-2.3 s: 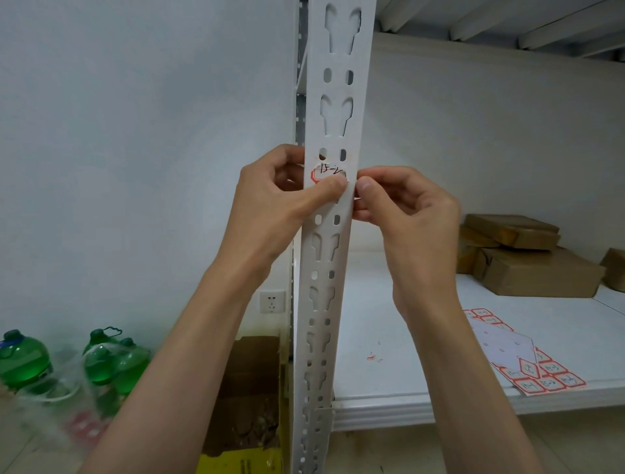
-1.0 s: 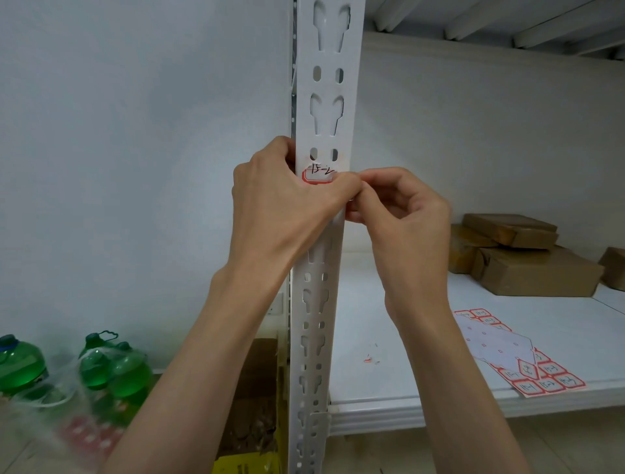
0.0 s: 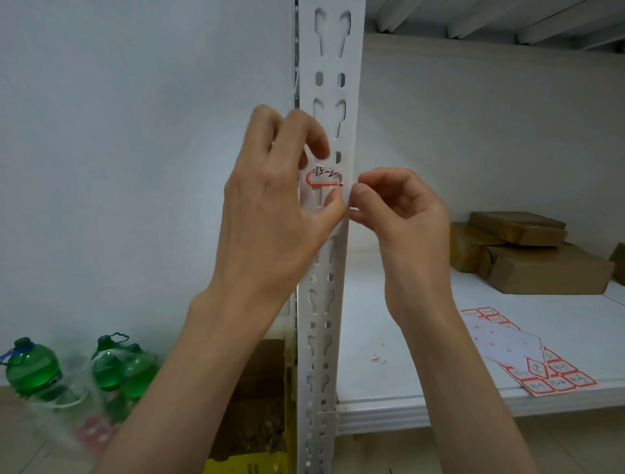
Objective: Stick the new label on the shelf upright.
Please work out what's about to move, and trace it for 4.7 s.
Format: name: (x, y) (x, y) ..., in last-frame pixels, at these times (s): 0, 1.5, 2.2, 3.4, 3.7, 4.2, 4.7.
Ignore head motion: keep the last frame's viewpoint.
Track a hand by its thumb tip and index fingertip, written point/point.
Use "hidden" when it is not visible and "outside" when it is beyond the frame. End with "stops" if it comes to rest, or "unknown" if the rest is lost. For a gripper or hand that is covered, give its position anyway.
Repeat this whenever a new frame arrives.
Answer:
small red-bordered handwritten label: (324, 177) (334, 174) (336, 172) hidden hidden hidden (334, 178)
left hand: (340, 186)/(314, 153) (322, 165)/(287, 152) (317, 168)/(284, 160) (345, 173)/(338, 178) (344, 177)/(338, 182) (339, 185)/(333, 189) (324, 163)/(306, 152)
right hand: (358, 188)/(358, 181) (328, 175)/(339, 182) (331, 176)/(340, 184) (369, 194)/(375, 191) (374, 195)/(380, 193) (375, 197)/(381, 190) (378, 176)/(379, 165)

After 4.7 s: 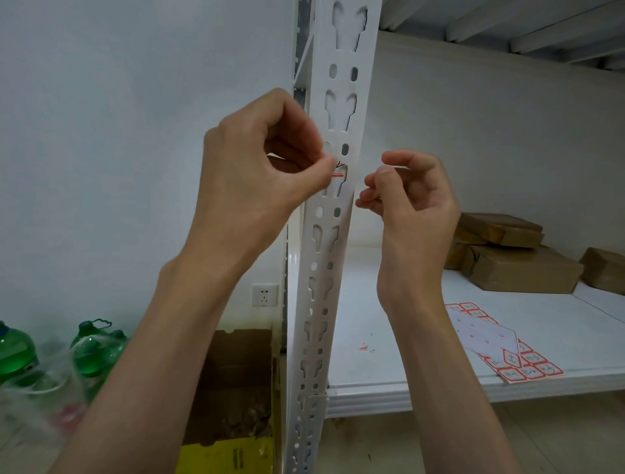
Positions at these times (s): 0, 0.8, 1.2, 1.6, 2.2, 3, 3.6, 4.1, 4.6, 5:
small red-bordered handwritten label: (336, 170) (316, 163) (316, 163) (321, 164) (329, 166) (334, 170) (338, 171) (339, 169) (336, 169) (330, 168)
left hand: (335, 153)/(318, 142) (375, 312)/(393, 289) (398, 299)/(390, 308) (389, 187)/(393, 189) (328, 160)/(316, 145) (294, 172)/(302, 143) (298, 175)/(304, 143) (297, 174)/(305, 144) (301, 175)/(304, 146) (295, 174)/(304, 146)
right hand: (383, 170)/(385, 159) (437, 252)/(432, 251) (425, 231)/(419, 229) (398, 184)/(396, 178) (335, 160)/(343, 150) (307, 161)/(361, 101) (309, 163)/(353, 110) (308, 163)/(351, 109) (304, 165)/(348, 109) (319, 155)/(351, 106)

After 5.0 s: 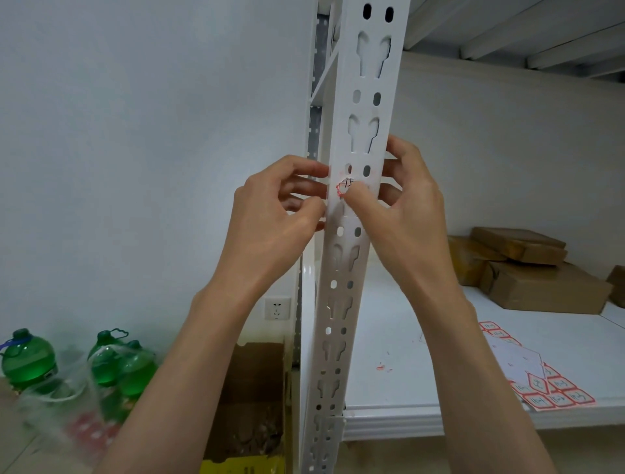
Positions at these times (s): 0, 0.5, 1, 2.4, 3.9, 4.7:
left hand: (317, 194)/(326, 167) (318, 194)/(324, 166) (343, 182)/(322, 157) (338, 186)/(342, 177) (365, 179)/(356, 168) (348, 188)/(334, 184)
right hand: (341, 176)/(373, 129) (330, 185)/(370, 132) (361, 171)/(379, 137) (368, 184)/(381, 155) (355, 193)/(383, 155) (359, 191)/(384, 160)

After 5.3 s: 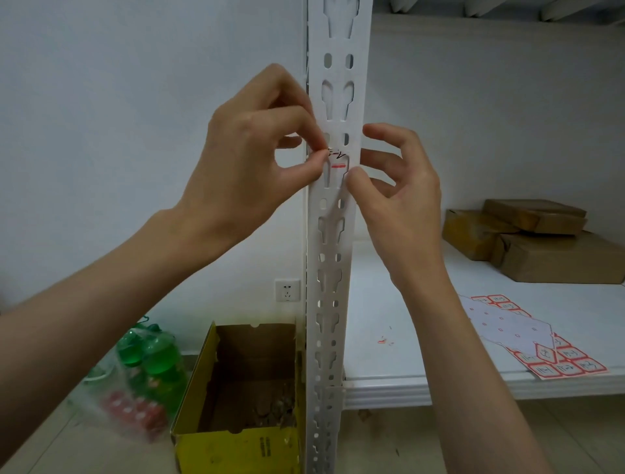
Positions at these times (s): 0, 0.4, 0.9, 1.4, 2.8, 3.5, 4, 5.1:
left hand: (326, 144)/(310, 141) (328, 158)/(314, 142) (315, 145)/(304, 149) (316, 138)/(305, 142) (341, 154)/(351, 132) (310, 140)/(302, 140) (300, 139)/(303, 134) (351, 147)/(318, 101)
right hand: (343, 160)/(366, 130) (346, 163)/(365, 134) (344, 163)/(365, 136) (347, 163)/(366, 134) (363, 154)/(362, 140) (388, 280)/(381, 282) (396, 322)/(391, 324) (394, 252)/(388, 239)

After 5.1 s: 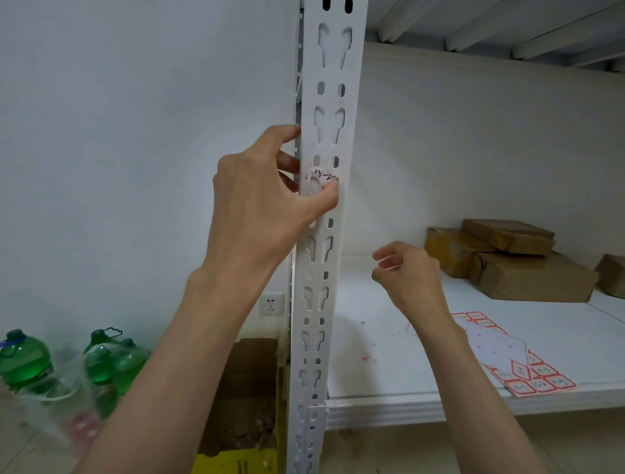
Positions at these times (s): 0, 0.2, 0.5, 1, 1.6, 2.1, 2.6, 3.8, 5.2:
left hand: (342, 170)/(310, 124) (343, 176)/(307, 128) (342, 177)/(304, 130) (337, 180)/(304, 131) (341, 176)/(308, 133) (329, 171)/(308, 131) (344, 177)/(306, 131) (341, 184)/(306, 116) (327, 182)/(319, 189)
right hand: (379, 270)/(373, 256) (377, 264)/(370, 258) (372, 262)/(364, 253) (371, 266)/(365, 261) (371, 276)/(366, 272) (393, 302)/(375, 295) (363, 268)/(358, 252) (354, 189)/(334, 174) (351, 211)/(352, 172)

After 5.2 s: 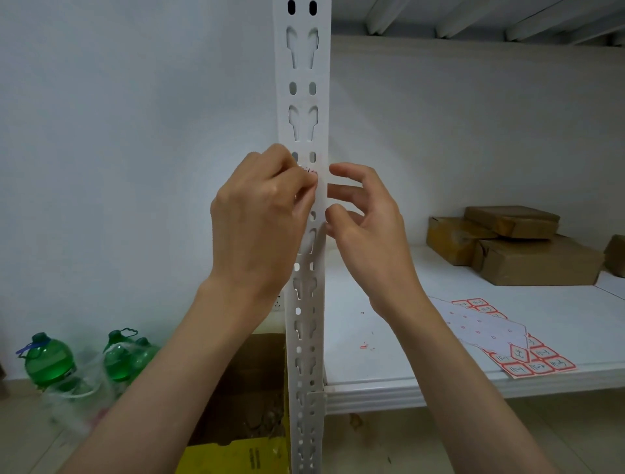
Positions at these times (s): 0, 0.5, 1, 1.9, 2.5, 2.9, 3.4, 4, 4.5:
left hand: (306, 177)/(299, 184) (300, 179)/(300, 185) (302, 178)/(299, 175) (311, 167)/(320, 166) (389, 224)/(390, 230) (389, 209)/(376, 213) (325, 149)/(323, 152) (285, 176)/(309, 162) (290, 163)/(309, 168)
right hand: (331, 204)/(330, 166) (328, 205)/(329, 166) (328, 208)/(329, 169) (328, 163)/(339, 138) (392, 202)/(380, 196) (402, 223)/(386, 223) (373, 245)/(367, 249) (363, 254)/(366, 231) (336, 172)/(330, 158)

